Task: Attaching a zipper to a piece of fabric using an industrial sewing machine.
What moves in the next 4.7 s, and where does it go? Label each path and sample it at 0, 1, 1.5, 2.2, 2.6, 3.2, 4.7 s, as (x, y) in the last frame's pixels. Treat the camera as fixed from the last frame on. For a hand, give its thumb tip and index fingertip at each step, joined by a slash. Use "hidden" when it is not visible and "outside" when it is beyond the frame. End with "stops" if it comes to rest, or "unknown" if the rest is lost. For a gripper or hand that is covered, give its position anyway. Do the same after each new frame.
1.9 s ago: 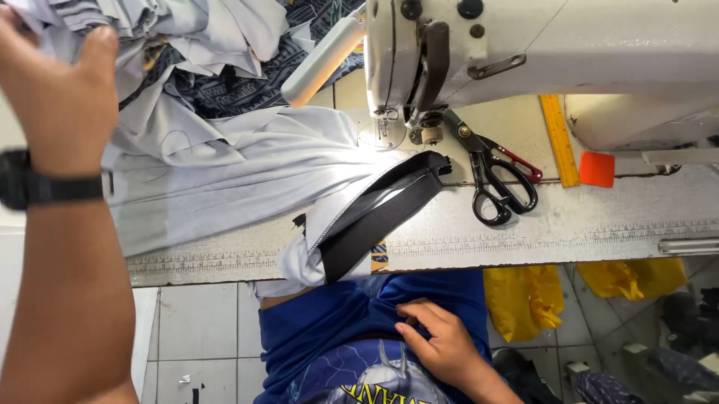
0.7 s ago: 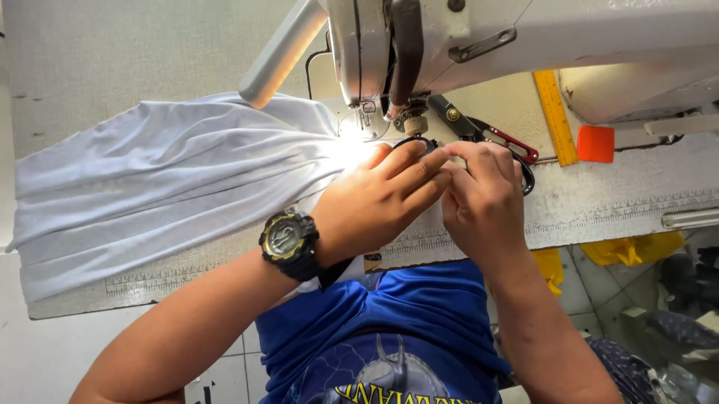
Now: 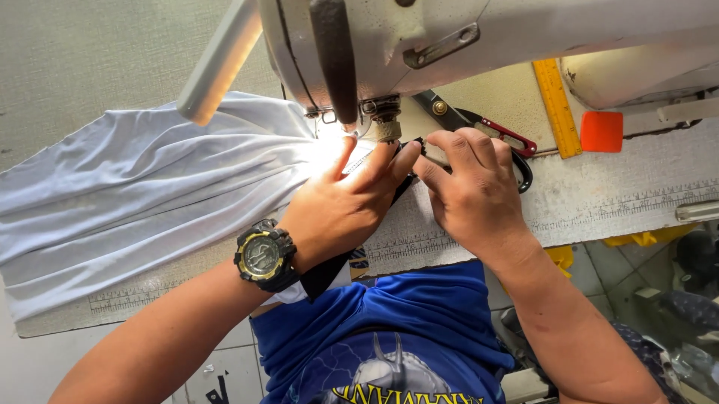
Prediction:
light grey fabric panel with black zipper: (191, 196) (134, 217) (108, 220) (103, 216) (127, 219) (101, 238) (133, 252)
left hand: (387, 191)/(400, 165) (324, 243)/(326, 233) (310, 261)/(317, 251) (310, 248)/(314, 232) (302, 226)/(294, 196) (186, 227)/(177, 231) (179, 329)/(179, 318)
right hand: (430, 169)/(417, 162) (328, 239)/(315, 190) (313, 190)/(297, 148) (404, 178)/(389, 153) (354, 227)/(354, 225) (268, 242)/(269, 242) (183, 295)/(145, 262)

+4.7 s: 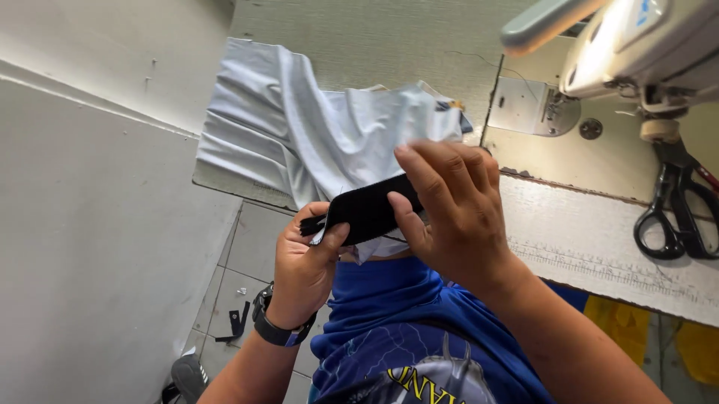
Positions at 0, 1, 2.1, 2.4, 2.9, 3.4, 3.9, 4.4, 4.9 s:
light grey fabric panel with black zipper: (331, 146) (332, 147) (350, 149) (342, 149) (344, 151) (357, 147) (372, 140) (366, 160) (391, 150)
left hand: (347, 223)/(345, 216) (355, 225)/(358, 217) (344, 241)/(348, 230) (341, 242)/(340, 238) (356, 249)/(351, 250) (440, 245)/(451, 248) (502, 172)/(505, 136) (458, 104)/(432, 82) (495, 103)/(486, 102)
right hand: (391, 192)/(397, 147) (384, 243)/(388, 232) (464, 199)/(460, 204) (454, 182)/(460, 190) (431, 223)/(437, 167) (529, 170)/(496, 116) (456, 246)/(482, 218) (456, 222)/(476, 188) (460, 221)/(486, 187)

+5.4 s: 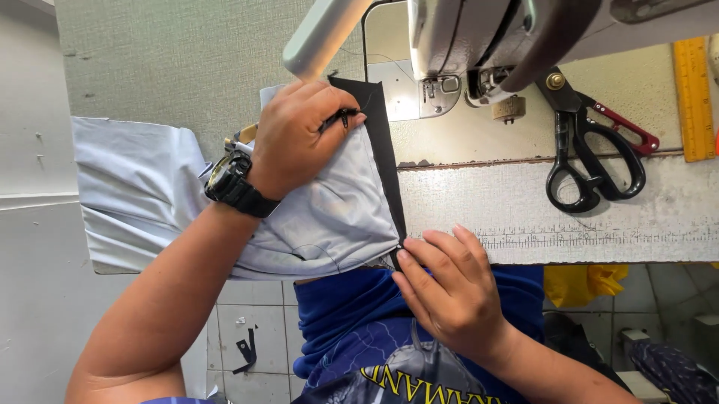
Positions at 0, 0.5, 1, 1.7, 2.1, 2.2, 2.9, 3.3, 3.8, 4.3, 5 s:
light grey fabric panel with black zipper: (270, 202) (273, 201) (275, 200) (272, 206) (276, 204) (275, 206) (276, 207) (279, 211) (268, 215) (239, 209) (255, 206)
left hand: (360, 114)/(355, 114) (359, 123)/(358, 115) (368, 129)/(364, 124) (372, 134)/(353, 134) (364, 128)/(358, 120) (365, 129)/(358, 118) (361, 149)/(358, 145) (360, 161)/(358, 154) (348, 158)/(346, 149) (344, 167)/(349, 164) (380, 188)/(360, 160)
right hand: (395, 273)/(399, 260) (403, 269)/(404, 258) (398, 279)/(408, 262) (405, 289)/(419, 272) (407, 290)/(419, 271) (406, 290)/(419, 272) (417, 292)/(429, 284) (416, 287)/(423, 279) (416, 280)/(408, 251) (409, 283)/(401, 257) (408, 292)/(429, 292)

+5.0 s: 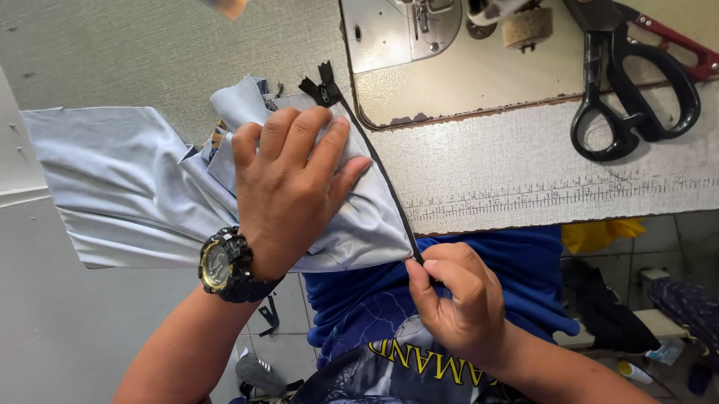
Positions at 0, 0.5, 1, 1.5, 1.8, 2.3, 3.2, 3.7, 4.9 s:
light grey fabric panel with black zipper: (225, 191) (225, 192) (210, 199) (210, 185) (208, 169) (199, 176) (189, 183) (197, 184) (215, 159)
left hand: (369, 154)/(343, 123) (366, 154)/(343, 125) (385, 195)/(360, 136) (401, 168)/(379, 105) (406, 128)/(383, 57) (390, 147)/(364, 84) (385, 148)/(354, 86) (397, 161)/(368, 100) (424, 119)/(402, 45)
right hand: (412, 268)/(434, 269) (418, 255)/(414, 233) (415, 212)/(415, 196) (403, 130)/(404, 86) (437, 90)/(432, 72) (414, 85)/(404, 7) (405, 111)/(412, 112) (393, 116)/(378, 79) outside

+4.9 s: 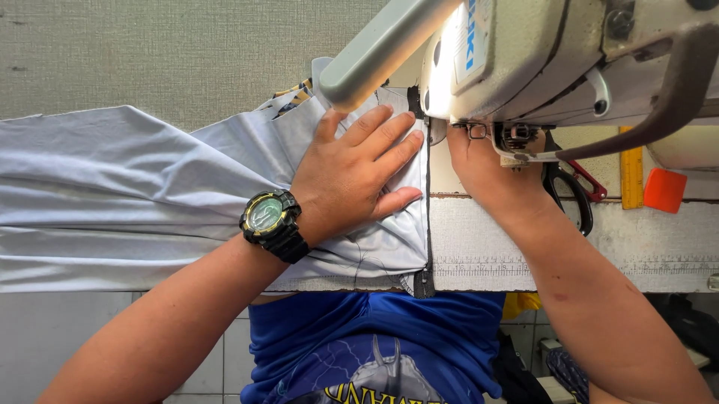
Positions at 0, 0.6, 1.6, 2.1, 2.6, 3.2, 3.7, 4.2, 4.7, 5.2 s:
light grey fabric panel with black zipper: (230, 193) (232, 192) (230, 185) (223, 188) (223, 196) (259, 197) (268, 200) (249, 194) (240, 170) (239, 157)
left hand: (422, 193)/(416, 136) (419, 195)/(415, 135) (419, 188)/(420, 135) (418, 186)/(418, 137) (417, 190)/(417, 139) (430, 311)/(430, 226) (407, 236)/(425, 226) (402, 247)/(426, 222) (401, 213)/(424, 182) (420, 203)/(421, 193)
right hand: (461, 109)/(465, 111) (456, 101)/(466, 96) (461, 104)/(467, 98) unknown

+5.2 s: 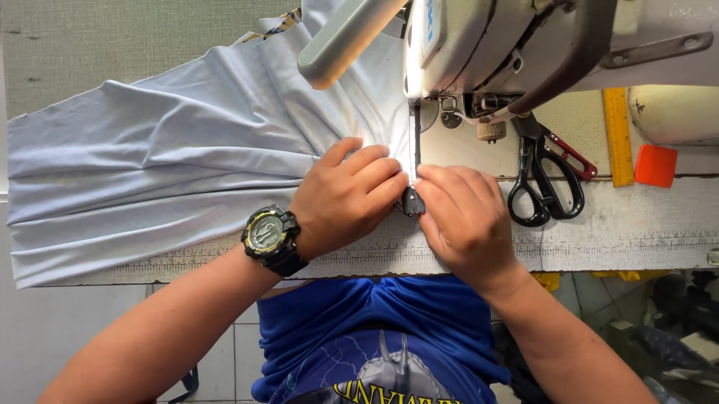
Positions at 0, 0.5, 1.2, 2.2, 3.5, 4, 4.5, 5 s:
light grey fabric panel with black zipper: (230, 146) (232, 145) (214, 121) (217, 123) (205, 114) (188, 96) (163, 97) (108, 179)
left hand: (405, 185)/(406, 176) (393, 201)/(405, 184) (394, 163)/(401, 139) (401, 136)/(395, 136) (386, 131)/(394, 124) (387, 84)/(385, 80) (367, 75)/(342, 3) (265, 170)/(228, 124)
right hand: (428, 190)/(417, 183) (420, 201)/(415, 194) (416, 158)/(414, 151) (427, 143)/(417, 143) (429, 146)/(419, 126) (458, 182)/(455, 166) unknown

